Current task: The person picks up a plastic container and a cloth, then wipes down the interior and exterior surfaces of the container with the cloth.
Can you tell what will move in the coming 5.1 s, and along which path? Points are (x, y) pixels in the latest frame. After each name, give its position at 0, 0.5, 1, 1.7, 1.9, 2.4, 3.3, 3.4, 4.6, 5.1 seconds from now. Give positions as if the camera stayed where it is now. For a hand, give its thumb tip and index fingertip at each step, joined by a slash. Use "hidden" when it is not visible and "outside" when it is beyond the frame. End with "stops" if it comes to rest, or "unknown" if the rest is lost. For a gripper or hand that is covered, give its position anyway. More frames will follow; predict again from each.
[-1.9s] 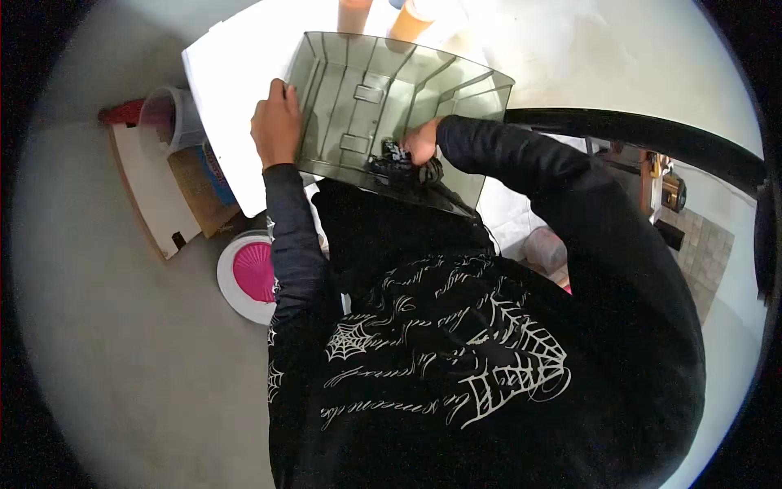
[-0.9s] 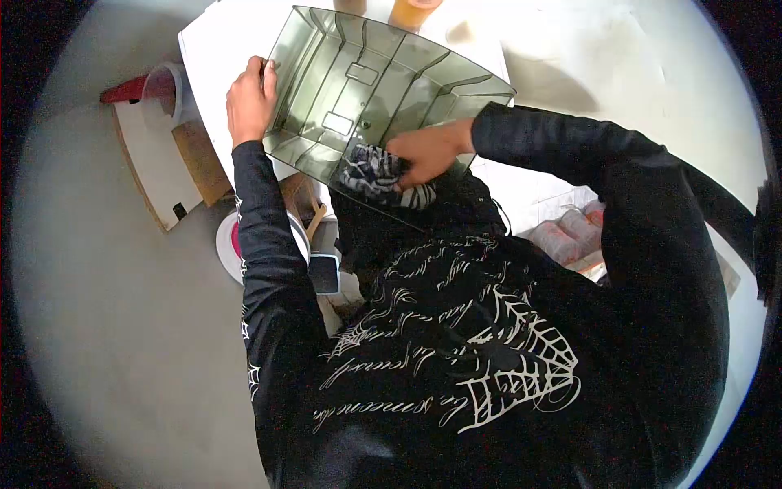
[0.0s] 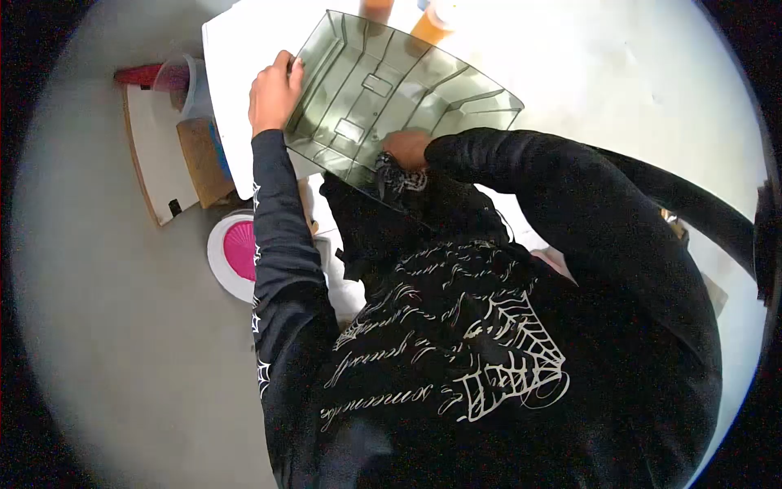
translucent grey-green plastic container: (397, 112) (390, 108) (391, 105) (395, 108) (393, 104) (399, 108) (394, 109) (396, 103) (393, 85) (404, 99)
black and white striped cloth: (398, 177) (422, 125) (418, 165) (419, 143) (432, 121) (421, 160) (443, 186) (440, 171) (434, 124) (475, 186)
left hand: (300, 59)/(289, 65) (299, 65)/(292, 67) (296, 63)/(288, 68) (297, 65)/(287, 72) (296, 67)/(287, 73) (294, 61)/(289, 67) (295, 63)/(287, 73) (296, 66)/(289, 75) (298, 108)/(293, 99) (343, 49)/(364, 24)
right hand: (399, 165)/(398, 159) (433, 110)/(440, 112) (416, 153)/(423, 147) (417, 125)/(422, 126) (425, 101)/(431, 105) (439, 145)/(442, 142) (450, 203)/(452, 185) (457, 170)/(459, 154) (441, 153)/(447, 134) (473, 213)/(480, 192)

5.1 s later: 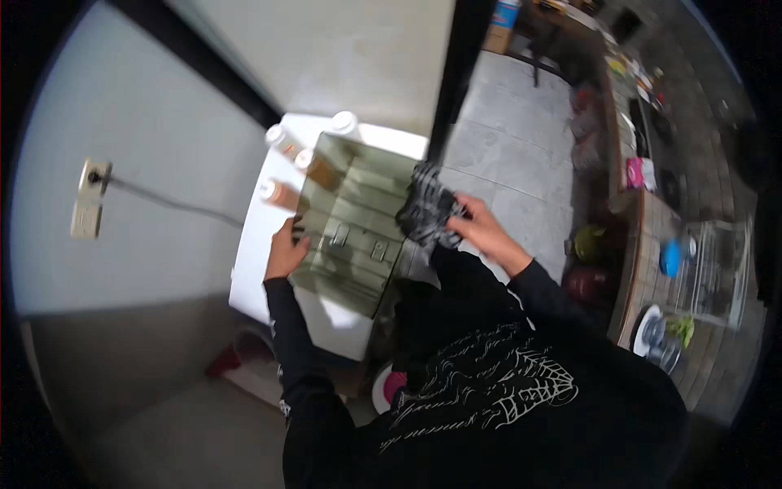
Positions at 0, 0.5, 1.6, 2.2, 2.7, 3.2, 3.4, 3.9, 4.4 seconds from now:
translucent grey-green plastic container: (354, 224) (410, 232) (615, 126) (632, 67) (633, 37) (613, 6) outside outside outside
black and white striped cloth: (429, 210) (464, 239) (622, 152) (642, 95) (643, 49) (623, 11) (621, 2) outside outside
left hand: (308, 238)/(299, 217) (339, 235)/(346, 208) (617, 119)/(617, 101) (623, 52)/(625, 42) (624, 28)/(620, 21) (605, 5)/outside (603, 1)/outside (601, 7)/(592, 5) (601, 6)/(595, 7)
right hand: (446, 221)/(437, 208) (466, 251)/(456, 239) (624, 148)/(622, 149) (646, 94)/(645, 94) (645, 48)/(645, 48) (625, 10)/(626, 9) (622, 2)/(623, 0) outside outside

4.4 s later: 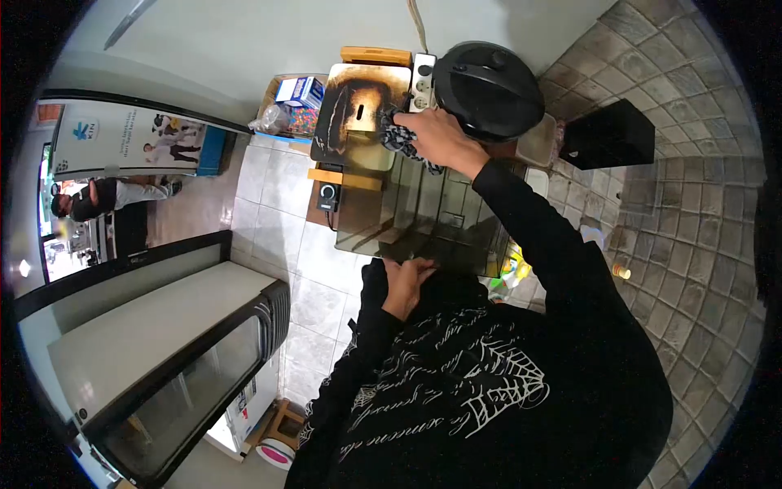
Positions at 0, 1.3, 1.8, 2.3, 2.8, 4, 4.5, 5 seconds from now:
translucent grey-green plastic container: (425, 202) (428, 201) (443, 194) (439, 188) (444, 192) (443, 185) (449, 188) (456, 187)
black and white striped cloth: (401, 134) (435, 147) (424, 214) (380, 140) (387, 138) (390, 203) (382, 194) (380, 183)
left hand: (420, 255)/(406, 244) (365, 218)/(361, 193) (370, 213)/(368, 175) (368, 214)/(367, 175) (362, 203)/(363, 158) (367, 194)/(368, 151) (371, 173)/(369, 152) (361, 168)/(367, 162)
right hand: (416, 142)/(397, 118) (442, 144)/(430, 123) (415, 204)/(421, 197) (371, 160)/(374, 138) (390, 139)/(392, 141) (378, 216)/(385, 214) (378, 208)/(386, 213) (377, 199)/(386, 199)

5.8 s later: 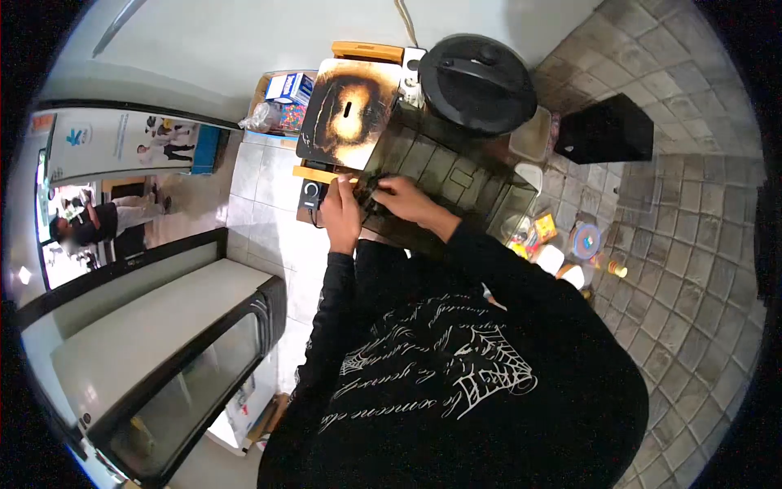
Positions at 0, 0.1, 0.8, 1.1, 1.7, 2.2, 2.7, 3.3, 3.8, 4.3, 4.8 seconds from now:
translucent grey-green plastic container: (446, 193) (445, 190) (418, 201) (418, 201) (406, 197) (405, 201) (409, 194) (418, 197) (418, 194) (432, 197) (422, 198)
black and white striped cloth: (368, 196) (379, 189) (321, 188) (303, 194) (287, 178) (337, 141) (338, 155) (361, 143) (329, 152) (370, 134) (339, 156)
left hand: (339, 177)/(350, 177) (343, 181)/(346, 180) (323, 224)/(307, 175) (274, 190)/(273, 170) (276, 177)/(295, 156) (348, 156)/(376, 134) (353, 175)/(372, 152) (380, 143)/(396, 132) (337, 168)/(359, 161) (382, 131)/(401, 135) (364, 166)/(367, 176)
right hand: (372, 193)/(379, 196) (380, 193)/(390, 195) (327, 212)/(329, 200) (390, 218)/(400, 197) (353, 239)/(358, 213) (349, 232)/(349, 214) (346, 227)/(346, 210) (350, 229)/(350, 210) stops

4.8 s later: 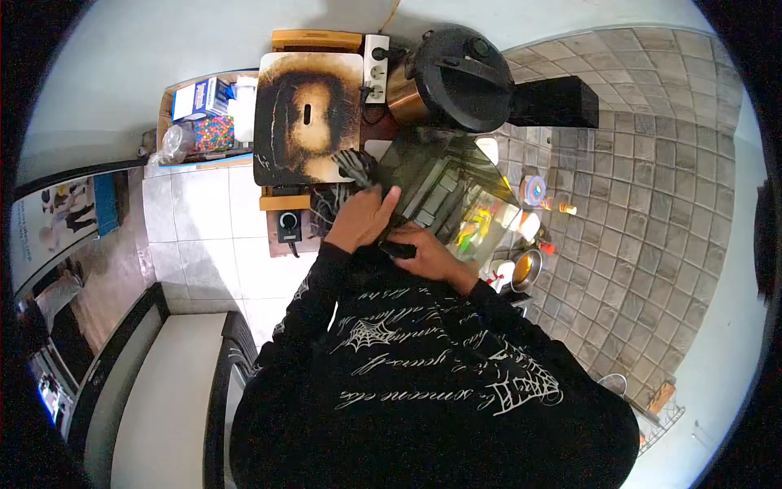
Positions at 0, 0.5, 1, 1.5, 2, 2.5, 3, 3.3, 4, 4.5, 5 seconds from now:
translucent grey-green plastic container: (440, 205) (436, 209) (441, 204) (448, 205) (444, 209) (468, 219) (461, 219) (461, 216) (492, 231) (526, 268) (553, 261)
black and white striped cloth: (345, 181) (355, 150) (363, 189) (383, 133) (365, 164) (403, 155) (377, 164) (395, 198) (409, 215) (421, 230) (454, 227)
left hand: (393, 191)/(380, 196) (388, 144)/(379, 164) (383, 210)/(403, 186) (414, 148)/(421, 128) (377, 188)/(385, 176) (410, 188)/(418, 155) (375, 180)/(372, 172) (394, 214)/(396, 205) (388, 174)/(402, 167) (390, 198)/(425, 190) (451, 223)/(460, 198)
right hand: (396, 260)/(385, 239) (393, 260)/(382, 236) (396, 262)/(382, 237) (399, 262)/(387, 238) (397, 261)/(386, 237) (402, 268)/(389, 241) (520, 213)/(528, 215) (504, 219)/(504, 204) (572, 234)/(572, 228) (624, 276)/(619, 270) (667, 289)/(676, 270)

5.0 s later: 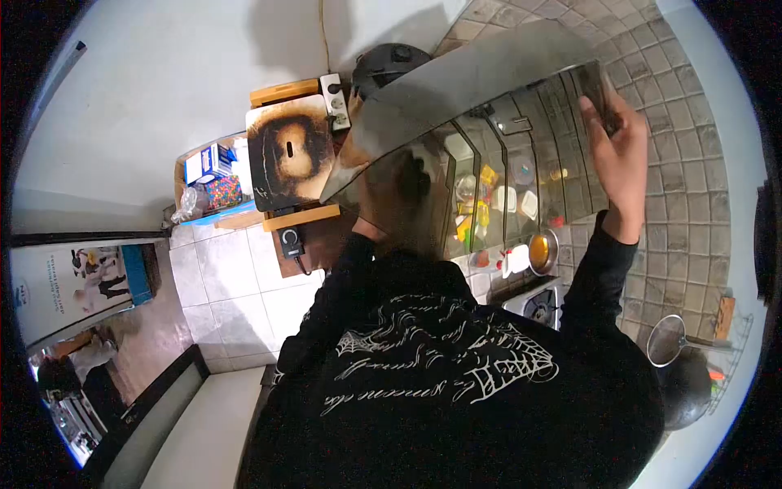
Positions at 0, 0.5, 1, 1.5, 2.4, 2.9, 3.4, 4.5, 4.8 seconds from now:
translucent grey-green plastic container: (477, 153) (516, 150) (481, 171) (471, 191) (465, 231) (442, 266) (464, 249) (437, 194) (441, 199)
black and white striped cloth: (406, 181) (371, 220) hidden hidden (370, 322) (388, 369) (378, 294) (428, 159) (418, 159)
left hand: (398, 176)/(404, 157) (333, 227)/(363, 209) (394, 238)/(394, 233) (393, 242)/(402, 240) (366, 338)/(360, 322) (375, 383)/(372, 356) (367, 313)/(362, 284) (439, 183)/(444, 164) (430, 179)/(433, 165)
right hand: (585, 99)/(585, 82) (572, 87)/(567, 53) (523, 120)/(512, 101) (500, 150)/(485, 130) (483, 194)/(459, 181) (484, 243)/(471, 240) (484, 249)/(472, 242) (461, 218)/(471, 167) (463, 221)/(473, 169)

